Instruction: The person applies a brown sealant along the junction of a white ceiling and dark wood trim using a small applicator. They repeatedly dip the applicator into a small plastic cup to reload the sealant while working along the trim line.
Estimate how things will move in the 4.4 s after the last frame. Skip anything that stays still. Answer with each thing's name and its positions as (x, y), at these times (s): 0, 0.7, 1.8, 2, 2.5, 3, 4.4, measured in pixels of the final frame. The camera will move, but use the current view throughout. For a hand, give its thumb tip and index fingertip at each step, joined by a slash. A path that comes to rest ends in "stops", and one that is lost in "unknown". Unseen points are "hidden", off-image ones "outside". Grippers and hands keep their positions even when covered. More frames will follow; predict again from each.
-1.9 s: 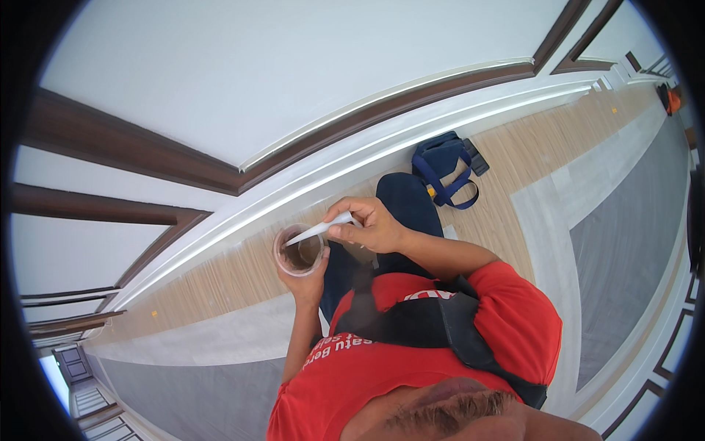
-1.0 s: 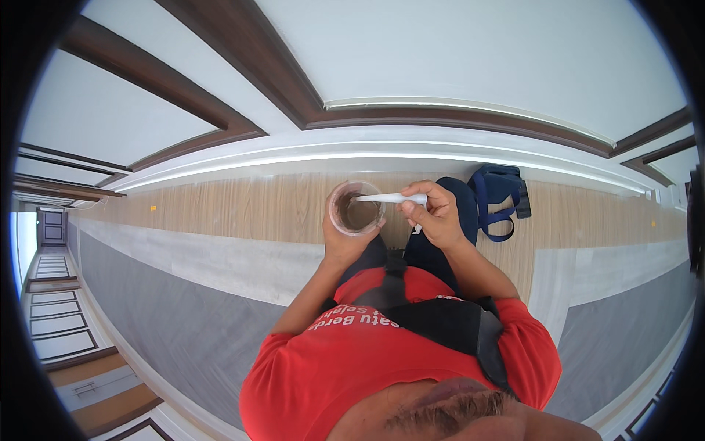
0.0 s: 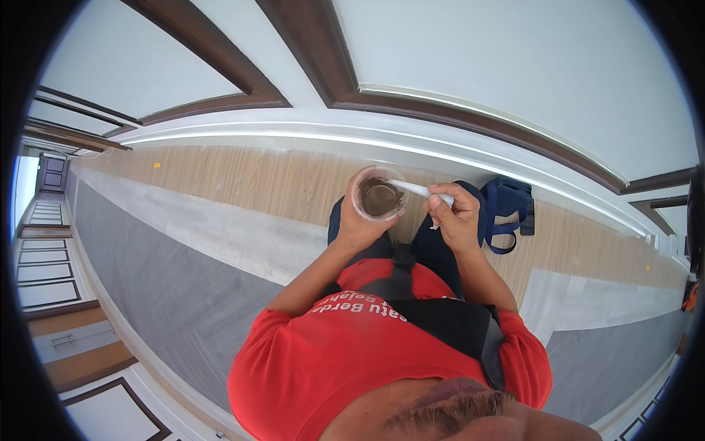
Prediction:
clear plastic cup of brown sealant: (379, 194) (382, 183) (379, 186) (376, 188) (372, 186) (376, 181) (347, 213)
white tapered applicator nozzle: (422, 191) (424, 178) (427, 175) (424, 177) (424, 179) (434, 192) (362, 180)
left hand: (401, 213)/(374, 169) (405, 202)/(376, 159) (401, 205)/(368, 162) (400, 206)/(366, 163) (396, 201)/(363, 159) (399, 198)/(372, 151) (374, 230)/(339, 188)
right hand: (432, 201)/(429, 188) (439, 186)/(432, 172) (437, 186)/(437, 170) (439, 185)/(436, 170) (437, 189)/(438, 174) (444, 199)/(437, 184) (379, 179)/(370, 166)

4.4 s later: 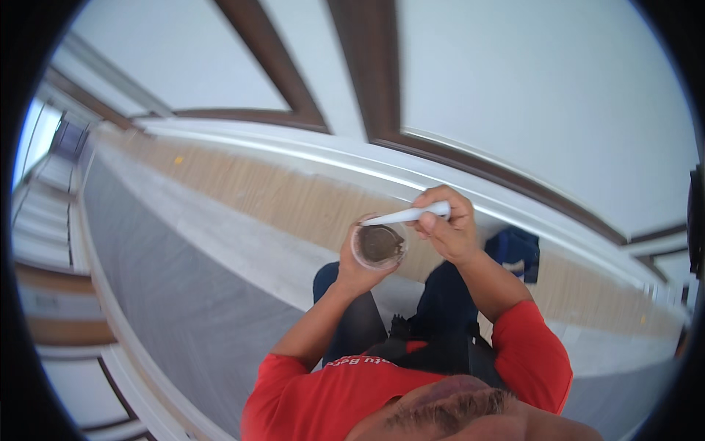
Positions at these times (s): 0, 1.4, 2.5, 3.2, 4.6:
clear plastic cup of brown sealant: (379, 243) hidden hidden (623, 307) (609, 286)
white tapered applicator nozzle: (408, 215) hidden hidden (642, 318) (621, 291)

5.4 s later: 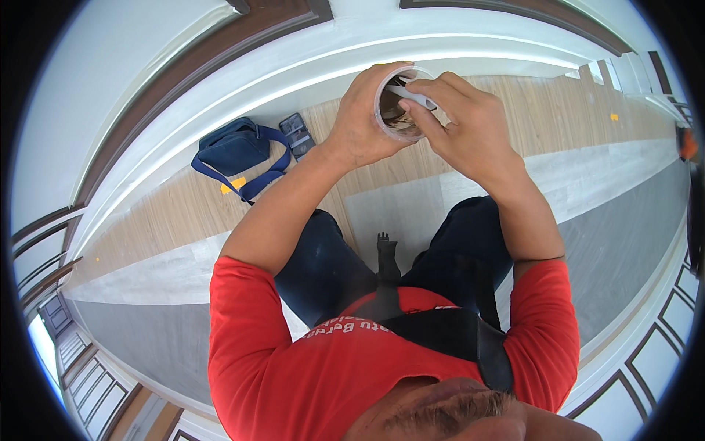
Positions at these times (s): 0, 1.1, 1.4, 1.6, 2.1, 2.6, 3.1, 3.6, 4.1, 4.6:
clear plastic cup of brown sealant: (405, 104) (384, 78) (383, 76) (388, 79) (403, 104) (406, 108) (403, 97) (400, 92) (383, 72) (373, 72)
white tapered applicator nozzle: (413, 97) (433, 66) (432, 68) (423, 80) (409, 98) (407, 100) (420, 96) (415, 95) (438, 63) (501, 17)
left hand: (421, 127)/(412, 67) (412, 103)/(376, 41) (411, 103)/(376, 40) (414, 107)/(382, 43) (423, 132)/(411, 66) (424, 137)/(416, 70) (423, 125)/(407, 60) (419, 119)/(401, 55) (409, 100)/(373, 38) (403, 98)/(364, 34)
right hand: (411, 105)/(413, 91) (452, 58)/(450, 61) (452, 68)/(453, 63) (436, 90)/(438, 76) (415, 110)/(410, 92) (416, 113)/(418, 98) (423, 108)/(420, 92) (430, 109)/(421, 95) (456, 62)/(453, 60) (521, 34)/(518, 29)

